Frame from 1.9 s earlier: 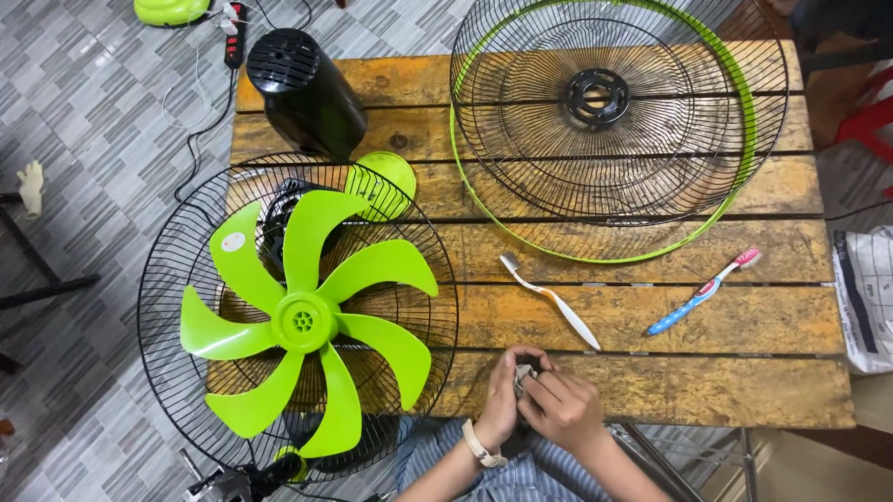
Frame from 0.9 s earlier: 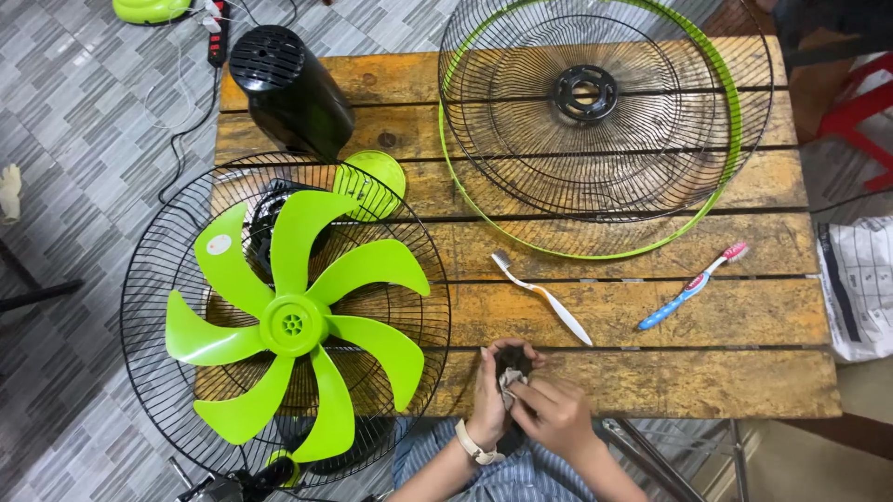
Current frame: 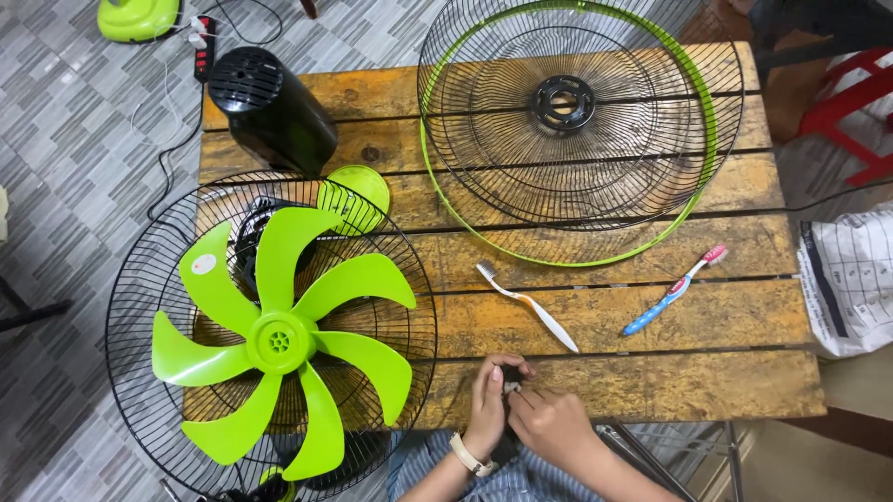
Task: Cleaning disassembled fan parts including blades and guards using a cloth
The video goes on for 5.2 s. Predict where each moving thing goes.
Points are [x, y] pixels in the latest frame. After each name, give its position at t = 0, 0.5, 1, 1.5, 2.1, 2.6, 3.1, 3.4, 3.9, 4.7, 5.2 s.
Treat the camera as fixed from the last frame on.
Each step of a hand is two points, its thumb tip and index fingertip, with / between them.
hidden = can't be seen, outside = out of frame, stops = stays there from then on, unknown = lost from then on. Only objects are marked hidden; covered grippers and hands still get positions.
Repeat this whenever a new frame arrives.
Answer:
small black round fan blade cap: [511, 376] [509, 379] [504, 390] [490, 380] [498, 378] [502, 392] [503, 384] [496, 379] [509, 375] [516, 392] [509, 379]
small gray cleaning cloth: [512, 389] [508, 409] [533, 391] [510, 373] [498, 404] [511, 375] [524, 371] [522, 381] [508, 392] [534, 372] [522, 396]
left hand: [499, 368]/[521, 365] [498, 370]/[521, 365] [495, 380]/[488, 377] [468, 365]/[511, 348] [477, 364]/[501, 352] [483, 377]/[533, 354] [471, 365]/[518, 340] [463, 362]/[508, 349] [495, 370]/[525, 349] [493, 368]/[534, 351] [492, 365]/[523, 345]
right hand: [518, 403]/[522, 406] [518, 410]/[517, 410] [541, 402]/[532, 393] [512, 386]/[509, 370] [501, 413]/[502, 407] [512, 379]/[512, 373] [530, 385]/[530, 377] [522, 407]/[524, 395] [507, 401]/[512, 396] [532, 379]/[540, 375] [515, 409]/[522, 407]

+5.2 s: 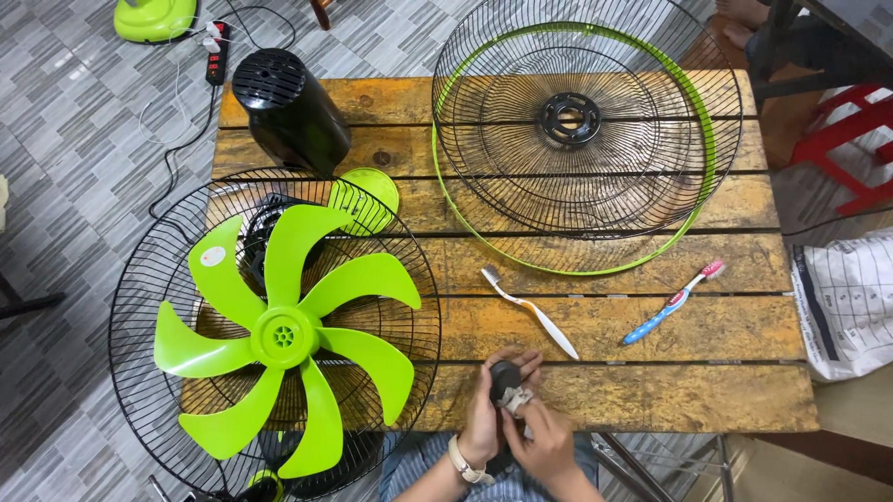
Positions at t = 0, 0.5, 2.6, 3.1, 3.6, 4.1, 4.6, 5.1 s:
small black round fan blade cap: [505, 379] [512, 383] hidden hidden hidden hidden [497, 367] [482, 359]
small gray cleaning cloth: [516, 399] [510, 399] [485, 351] [407, 365] [451, 355] [481, 358] [494, 383] hidden
left hand: [489, 366]/[519, 347] [489, 380]/[521, 352] [449, 398]/[484, 403] unknown
right hand: [509, 411]/[516, 409] [500, 409]/[509, 413] [469, 358]/[472, 320] [408, 375]/[367, 301] [449, 358]/[449, 340] [487, 364]/[492, 354] [504, 395]/[501, 388] [475, 416]/[457, 388]

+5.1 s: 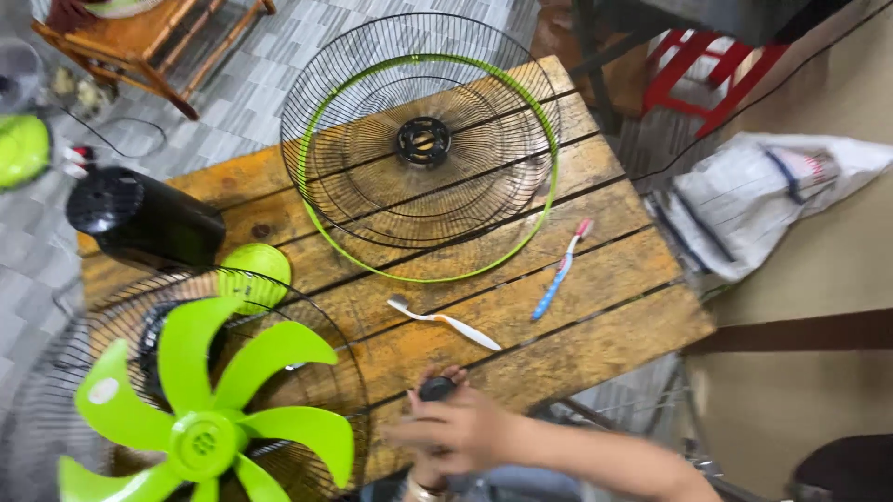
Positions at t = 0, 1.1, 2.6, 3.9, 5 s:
small black round fan blade cap: [437, 390] hidden [452, 405] [458, 403] [460, 403]
small gray cleaning cloth: hidden [418, 406] [477, 412] [458, 433] [456, 424]
left hand: [413, 401]/[440, 377] [422, 398]/[449, 369] [422, 402]/[454, 373] [427, 414]/[468, 379] [430, 404]/[466, 382]
right hand: [420, 451]/[391, 432] [432, 405]/[425, 398] [476, 431]/[472, 425] [459, 435]/[456, 428] [465, 438]/[459, 431]

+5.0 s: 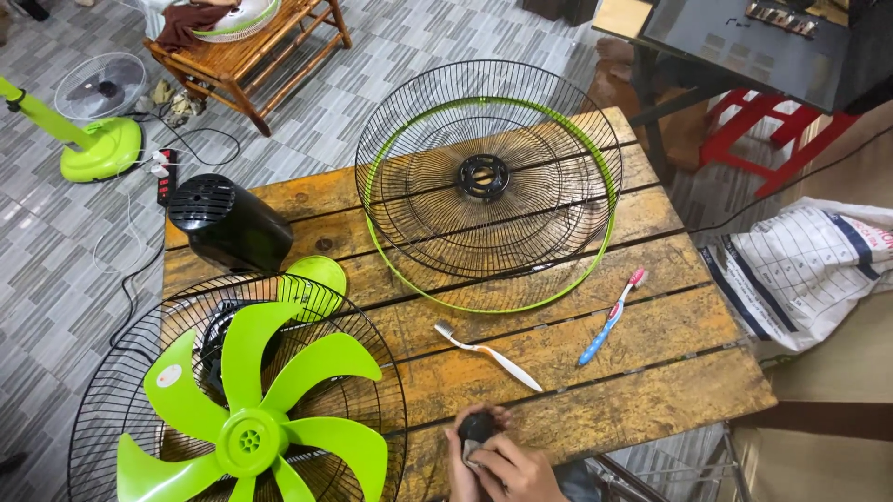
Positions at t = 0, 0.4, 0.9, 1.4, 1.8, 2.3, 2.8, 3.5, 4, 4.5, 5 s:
small black round fan blade cap: [477, 430] [491, 449] [469, 425] [447, 324] [440, 347] [470, 422] [451, 430] [472, 437] [460, 432] [463, 431] [484, 434]
small gray cleaning cloth: [473, 450] [482, 423] [496, 409] [459, 338] [457, 334] [504, 425] [458, 430] [465, 431] [464, 424] [466, 423] [491, 425]
left hand: [448, 426]/[485, 409] [461, 446]/[487, 430] [447, 420]/[468, 383] [423, 322]/[450, 287] [417, 344]/[442, 312] [453, 418]/[457, 408] [440, 424]/[469, 404] [456, 422]/[485, 412] [444, 419]/[473, 407] [446, 418]/[476, 408] [476, 431]/[487, 408]
right hand: [480, 467]/[475, 458] [484, 422]/[486, 415] [500, 423]/[502, 407] [462, 356]/[463, 343] [467, 336]/[468, 327] [518, 421]/[515, 418] [467, 449]/[465, 434] [472, 451]/[469, 441] [467, 442]/[465, 433] [470, 439]/[469, 431] [490, 429]/[494, 424]

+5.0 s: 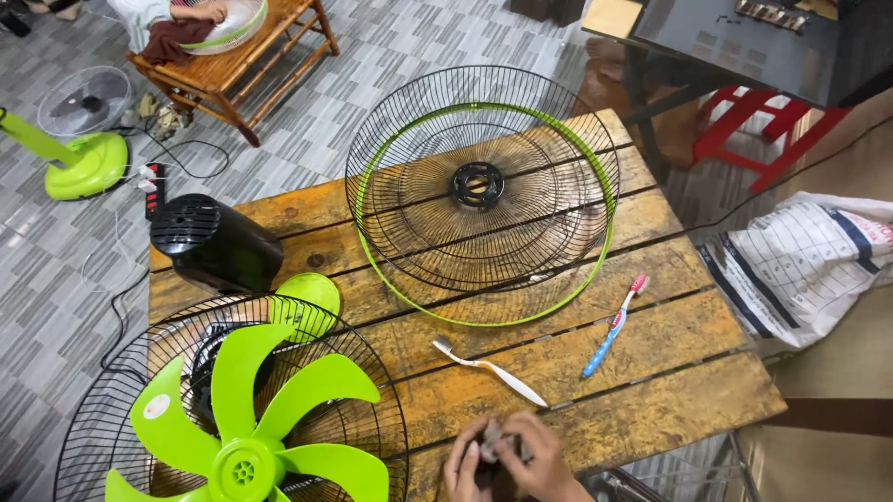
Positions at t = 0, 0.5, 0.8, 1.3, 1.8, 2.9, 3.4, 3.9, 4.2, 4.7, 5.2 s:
small black round fan blade cap: [487, 449] [477, 452] [476, 460] [484, 456] [486, 460] [479, 456] [475, 459] [470, 462] [482, 456] [476, 443] [478, 448]
small gray cleaning cloth: [494, 441] [477, 458] [474, 465] [483, 469] [491, 457] [494, 441] [486, 442] [495, 455] [500, 443] [496, 446] [485, 436]
left hand: [478, 447]/[489, 422] [459, 448]/[479, 414] [458, 449]/[481, 419] [466, 447]/[500, 439] [483, 447]/[500, 436] [484, 445]/[487, 429] [477, 444]/[468, 431] [479, 448]/[489, 450] [478, 444]/[498, 440] [464, 440]/[473, 412] [479, 440]/[486, 420]
right hand: [493, 445]/[497, 439] [480, 465]/[478, 458] [477, 474]/[476, 471] [481, 483]/[489, 478] [492, 472]/[497, 464] [497, 451]/[501, 433] [491, 457]/[486, 435] [498, 465]/[496, 459] [501, 453]/[505, 448] [503, 452]/[499, 443] [492, 447]/[486, 432]

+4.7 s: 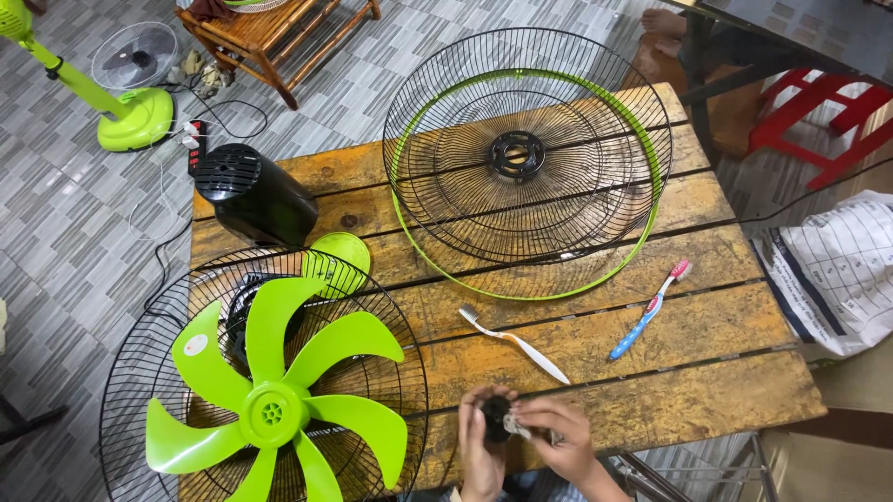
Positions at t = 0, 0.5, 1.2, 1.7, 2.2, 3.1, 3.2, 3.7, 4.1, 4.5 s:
small gray cleaning cloth: [515, 423] [505, 411] stops
left hand: [484, 413]/[494, 387] [498, 414]/[507, 396] [501, 414]/[508, 397] [501, 414]/[506, 396] [501, 414]/[506, 396] [499, 415]/[504, 396] [499, 415]/[504, 396] [497, 415]/[503, 397] [496, 414]/[503, 399] [500, 418]/[496, 406]
right hand: [521, 428]/[518, 420] [510, 423]/[506, 408] [510, 422]/[505, 407] [512, 423]/[506, 406] [511, 422]/[505, 406] [510, 422]/[504, 406] [509, 422]/[504, 406] [506, 425]/[502, 411] [503, 428]/[501, 415] [517, 412]/[513, 396]

